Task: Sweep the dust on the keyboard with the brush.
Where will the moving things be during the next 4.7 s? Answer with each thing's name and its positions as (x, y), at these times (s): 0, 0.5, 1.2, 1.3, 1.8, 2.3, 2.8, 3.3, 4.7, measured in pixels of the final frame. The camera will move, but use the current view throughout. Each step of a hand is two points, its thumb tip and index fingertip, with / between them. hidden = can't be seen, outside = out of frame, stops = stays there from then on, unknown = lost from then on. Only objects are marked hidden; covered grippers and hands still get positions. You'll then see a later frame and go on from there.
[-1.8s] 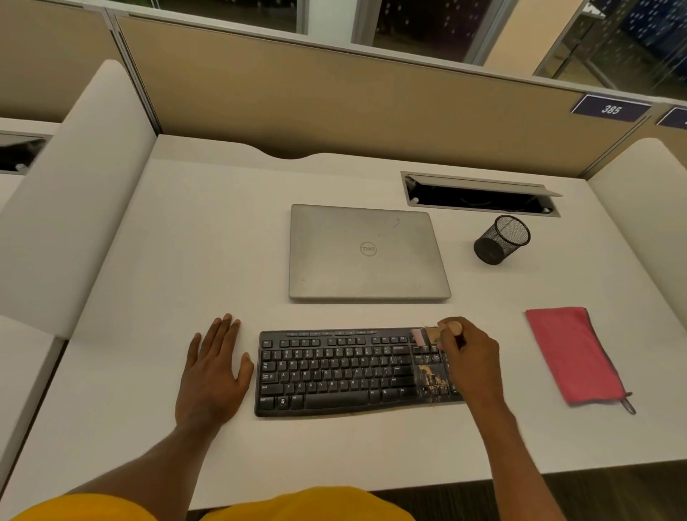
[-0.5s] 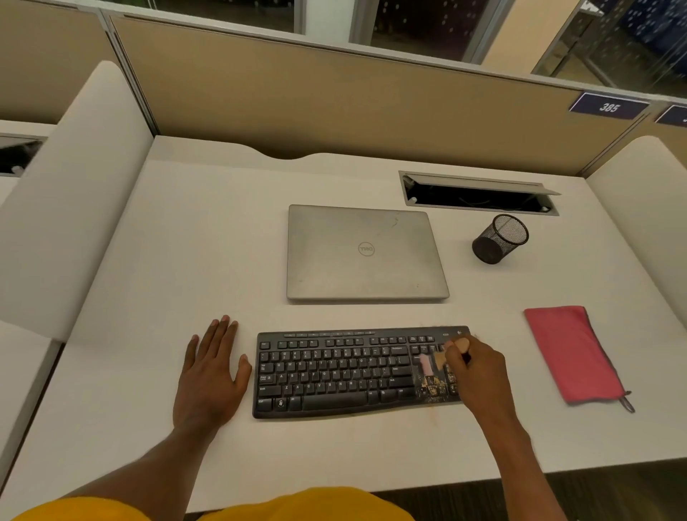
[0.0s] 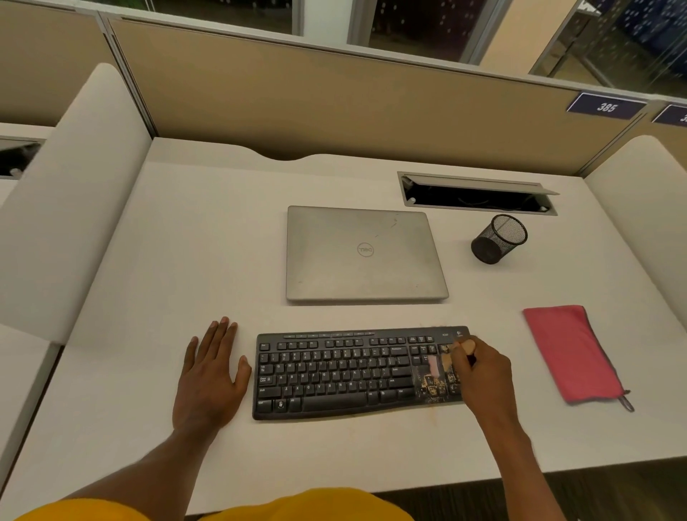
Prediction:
small wooden-handled brush with pink bristles: (447, 360) (450, 366) (445, 345) (445, 349) (452, 337) (443, 348) (445, 346) (445, 349) (430, 358)
right hand: (461, 344)/(456, 357) (461, 348)/(458, 365) (459, 342)/(452, 350) (458, 343)/(450, 353) (466, 334)/(455, 336) (456, 338)/(447, 348) (458, 342)/(451, 349) (458, 342)/(450, 348) (441, 346)/(434, 354)

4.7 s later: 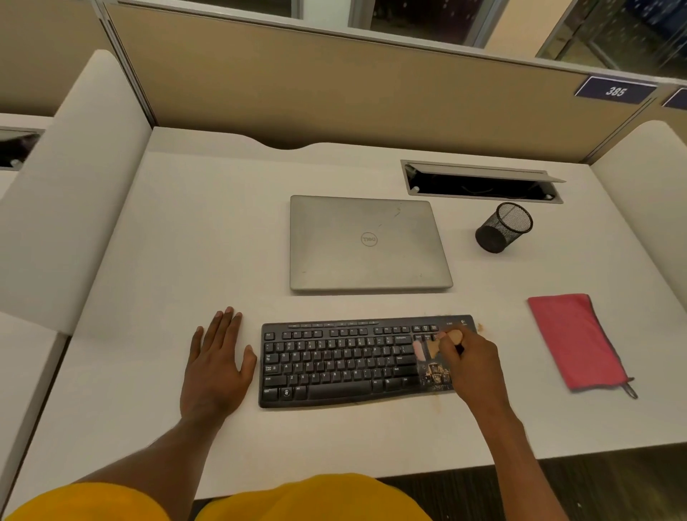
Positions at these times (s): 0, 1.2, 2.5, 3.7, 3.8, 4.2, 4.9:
small wooden-handled brush with pink bristles: (435, 346) (439, 350) (442, 350) (442, 353) (439, 355) (441, 353) (460, 367)
right hand: (446, 334)/(439, 342) (453, 343)/(445, 347) (453, 350)/(444, 350) (452, 352)/(442, 346) (448, 354)/(437, 350) (454, 347)/(444, 343) (477, 362)/(471, 362)

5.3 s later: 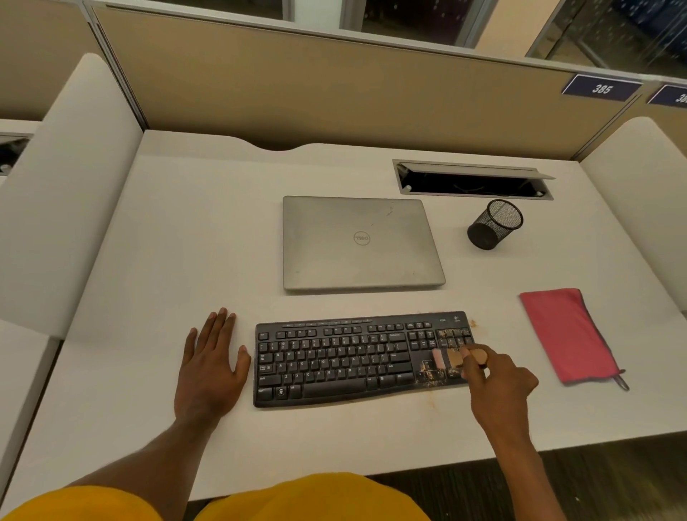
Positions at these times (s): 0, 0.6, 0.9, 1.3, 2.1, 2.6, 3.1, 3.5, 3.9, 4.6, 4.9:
small wooden-handled brush with pink bristles: (457, 358) (462, 368) (464, 355) (465, 364) (436, 368) (451, 356) (446, 347) (444, 352) (448, 349) (448, 351) (447, 361)
right hand: (472, 360)/(467, 355) (477, 371)/(471, 366) (477, 360)/(476, 351) (481, 363)/(476, 358) (446, 386)/(430, 367) (460, 360)/(453, 349) (456, 340)/(446, 342) (454, 340)/(444, 347) (462, 340)/(448, 346) (458, 349)/(452, 348) (459, 351)/(451, 352)

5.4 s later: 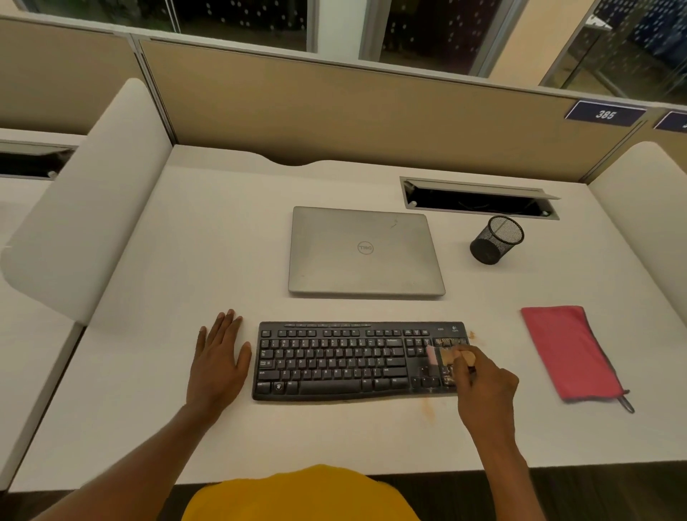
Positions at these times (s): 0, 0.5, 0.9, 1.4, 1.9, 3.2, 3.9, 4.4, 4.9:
small wooden-handled brush with pink bristles: (449, 356) (448, 359) (446, 374) (432, 374) (437, 391) (463, 410) (477, 406) (478, 403) (457, 377)
left hand: (246, 342)/(237, 317) (284, 368)/(274, 332) stops
right hand: (458, 357)/(454, 357) (459, 360)/(453, 361) (457, 368)/(450, 365) (441, 376)/(436, 368) (444, 395)/(439, 384) (476, 424)/(475, 409) (490, 410)/(483, 404) (487, 407)/(482, 400) (467, 385)/(464, 372)

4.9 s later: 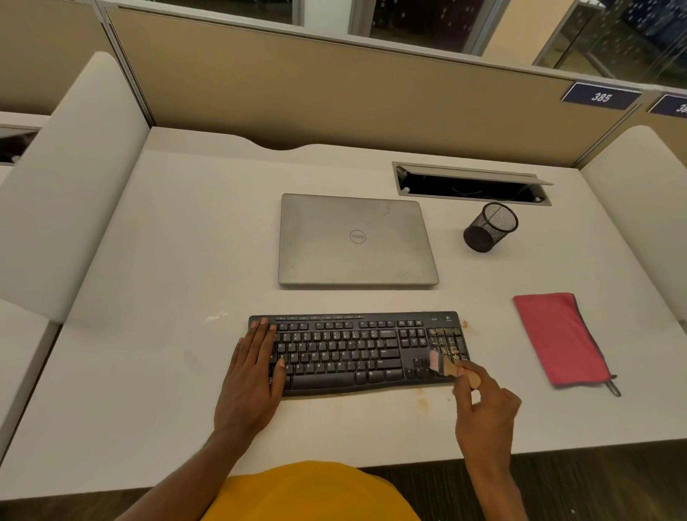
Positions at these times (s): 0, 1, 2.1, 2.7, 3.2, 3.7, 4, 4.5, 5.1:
small wooden-handled brush with pink bristles: (452, 368) (427, 361) (443, 360) (436, 347) (426, 346) (424, 347) (445, 350) (473, 329) (451, 318)
right hand: (463, 377)/(459, 364) (435, 370)/(431, 358) (454, 353)/(442, 356) (446, 338)/(431, 342) (441, 338)/(427, 339) (437, 343)/(422, 343) (458, 349)/(441, 347) (491, 324)/(483, 324) (471, 310)/(461, 311)

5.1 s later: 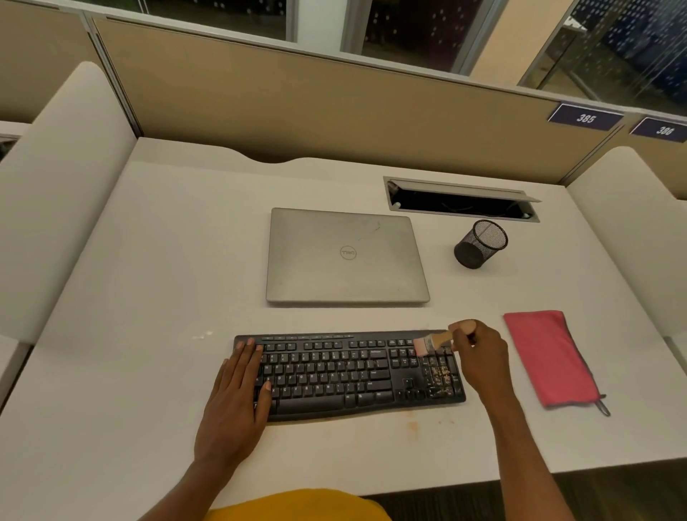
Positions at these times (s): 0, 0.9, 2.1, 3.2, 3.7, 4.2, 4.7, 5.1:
small wooden-handled brush with pink bristles: (442, 338) (476, 338) (464, 334) (473, 347) (459, 344) stops
right hand: (462, 330)/(452, 331) (496, 333)/(486, 331) (480, 337)/(471, 329) (489, 346)/(480, 348) (474, 345)/(466, 341) (470, 341)/(462, 339) (471, 342)/(463, 341) (474, 343)/(466, 343)

